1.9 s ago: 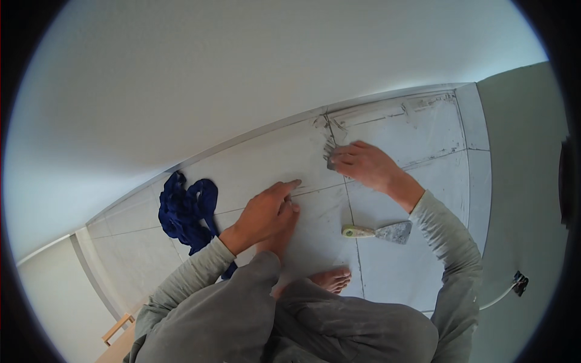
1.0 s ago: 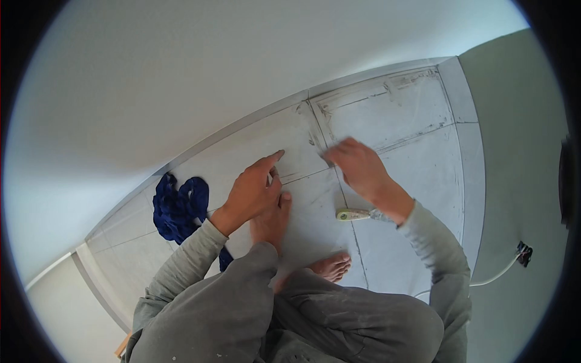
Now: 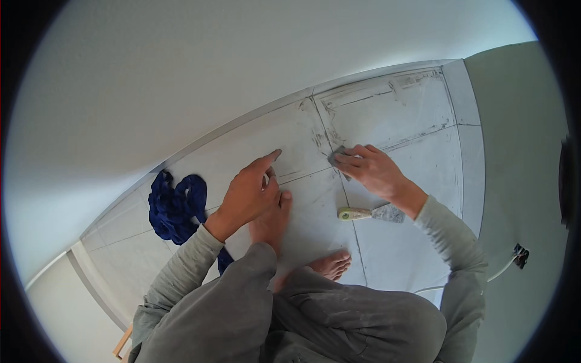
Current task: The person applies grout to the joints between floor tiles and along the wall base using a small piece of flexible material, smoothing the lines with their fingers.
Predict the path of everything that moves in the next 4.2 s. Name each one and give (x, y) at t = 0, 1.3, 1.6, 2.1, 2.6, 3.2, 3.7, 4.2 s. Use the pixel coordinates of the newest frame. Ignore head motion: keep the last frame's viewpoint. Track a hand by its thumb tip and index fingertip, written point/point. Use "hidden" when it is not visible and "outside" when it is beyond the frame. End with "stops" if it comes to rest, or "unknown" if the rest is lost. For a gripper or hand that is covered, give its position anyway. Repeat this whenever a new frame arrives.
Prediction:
small grey flexible grout spreader: (338, 159) (308, 116) (358, 149) (377, 176) (423, 206) (409, 224) (369, 288) (333, 352)
round bowl of grey grout: hidden hidden hidden hidden (348, 340) (348, 340) (348, 340) (335, 340)
left hand: (271, 178)/(276, 152) (274, 170)/(281, 144) (321, 163)/(338, 134) (364, 182)/(370, 167) (413, 119)/(428, 84) (421, 75)/(433, 44) (408, 66)/(424, 54) (427, 110)/(449, 105)
right hand: (352, 171)/(340, 163) (321, 125)/(313, 112) (365, 155)/(359, 143) (380, 181)/(376, 170) (427, 213)/(425, 199) (413, 230)/(411, 218) (374, 291)/(370, 286) (336, 357)/(336, 352)

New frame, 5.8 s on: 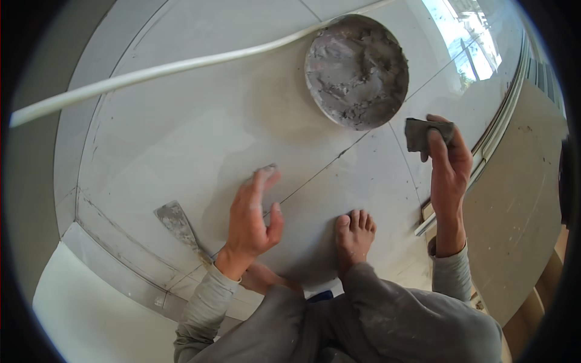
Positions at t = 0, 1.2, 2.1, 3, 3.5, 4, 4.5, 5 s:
small grey flexible grout spreader: (427, 134) (343, 102) (391, 93) (379, 127) (408, 129) (370, 149) (375, 132) (367, 144)
round bowl of grey grout: (356, 72) (354, 69) (355, 72) (365, 97) (335, 80) (265, 110) (203, 139) (204, 139)
left hand: (272, 208)/(260, 168) (326, 115)/(275, 75) (323, 102)/(270, 72) (314, 105)/(273, 76) (278, 98)/(228, 74) (206, 131)/(160, 115) (171, 186)/(137, 182) (166, 205)/(139, 199)
right hand: (434, 137)/(429, 122) (350, 110)/(343, 89) (400, 103)/(399, 83) (389, 135)/(376, 119) (415, 135)/(408, 122) (384, 156)/(371, 144) (382, 149)/(378, 129) (369, 154)/(371, 137)

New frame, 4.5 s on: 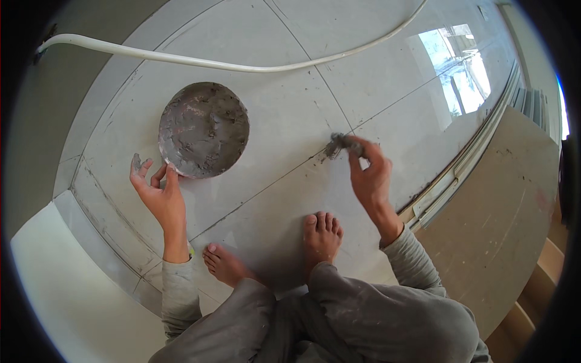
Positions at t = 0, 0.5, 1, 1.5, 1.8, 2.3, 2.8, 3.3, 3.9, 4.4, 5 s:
small grey flexible grout spreader: (345, 143) (337, 152) (321, 160) (325, 162) (329, 155) (298, 177) (273, 203) (283, 189) (267, 213) (286, 180) (281, 208)
left hand: (170, 166)/(142, 157) (163, 179)/(140, 171) (161, 193)/(136, 182) (160, 195)/(136, 184) (162, 195)/(138, 185) (156, 204)/(133, 192) (152, 220)/(130, 209) (152, 226)/(130, 217) (150, 226)/(132, 217) (150, 223)/(131, 215) (148, 231)/(127, 223)
right hand: (351, 159)/(347, 141) (338, 160)/(341, 146) (325, 171)/(324, 152) (328, 174)/(326, 156) (330, 166)/(329, 149) (311, 187)/(300, 174) (290, 207)/(276, 195) (292, 197)/(275, 188) (285, 213)/(269, 205) (297, 189)/(284, 174) (296, 207)/(279, 197)

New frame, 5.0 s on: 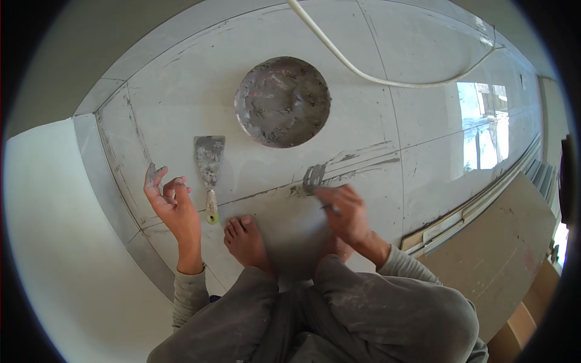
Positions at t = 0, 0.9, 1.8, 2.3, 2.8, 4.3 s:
small grey flexible grout spreader: (323, 198) (291, 204) (258, 210) (298, 202) (311, 180) (237, 199)
putty knife with yellow-green handle: (210, 181) (195, 170) (188, 165) stops
left hand: (179, 181)/(157, 166) (190, 193)/(167, 171) (181, 209)/(153, 196) (179, 227)/(151, 217) (187, 201)/(161, 189) (175, 239)/(149, 234)
right hand: (335, 201)/(326, 187) (303, 210)/(288, 201) (273, 216)/(256, 210) (310, 204)/(300, 193) (318, 190)/(313, 174) (249, 208)/(235, 204)

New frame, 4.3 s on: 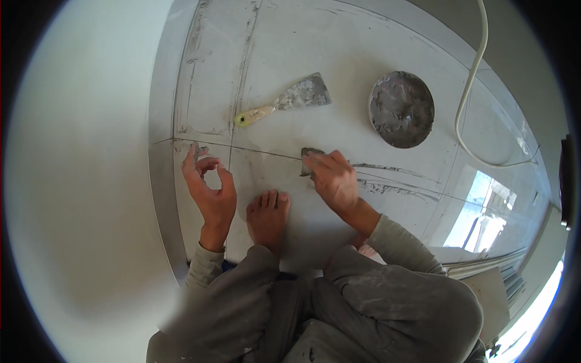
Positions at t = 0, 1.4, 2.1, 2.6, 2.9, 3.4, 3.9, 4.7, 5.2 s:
small grey flexible grout spreader: (310, 161) (395, 183) (443, 187) (412, 188) (391, 188) (361, 190) (393, 192) (271, 154) (272, 142)
left hand: (219, 167)/(193, 146) (216, 194)/(188, 177) (223, 188)/(197, 168) (221, 191)/(195, 173) (220, 188)/(198, 170) (227, 182)/(201, 160) (214, 195)/(185, 177) (210, 213)/(183, 197) (206, 219)/(180, 205)
right hand: (315, 175)/(306, 164) (403, 186)/(394, 184) (450, 196)/(441, 194) (311, 190)/(305, 182) (397, 205)/(392, 199) (372, 204)/(362, 198) (397, 207)/(392, 204) (291, 153)/(286, 154) (284, 144)/(280, 144)

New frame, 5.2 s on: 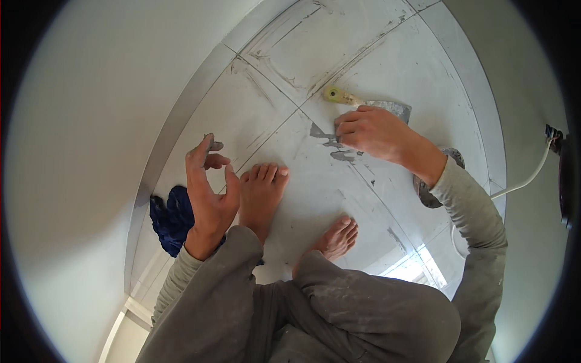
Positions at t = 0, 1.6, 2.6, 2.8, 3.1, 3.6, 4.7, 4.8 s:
small grey flexible grout spreader: (339, 132) (351, 179) (386, 213) (391, 218) (398, 224) (382, 210) (406, 265) (417, 258)
left hand: (224, 169)/(207, 136) (223, 164)/(206, 132) (251, 160)/(240, 123) (261, 161)/(252, 123) (263, 156)/(258, 119) (303, 156)/(309, 119) (311, 147)/(319, 110) (320, 131)/(323, 92)
right hand: (349, 142)/(344, 140) (362, 182)/(350, 177) (365, 172)/(357, 164) (361, 170)/(358, 164) (402, 238)/(400, 233) (384, 227)/(383, 222) (406, 270)/(405, 264) (415, 262)/(417, 254)

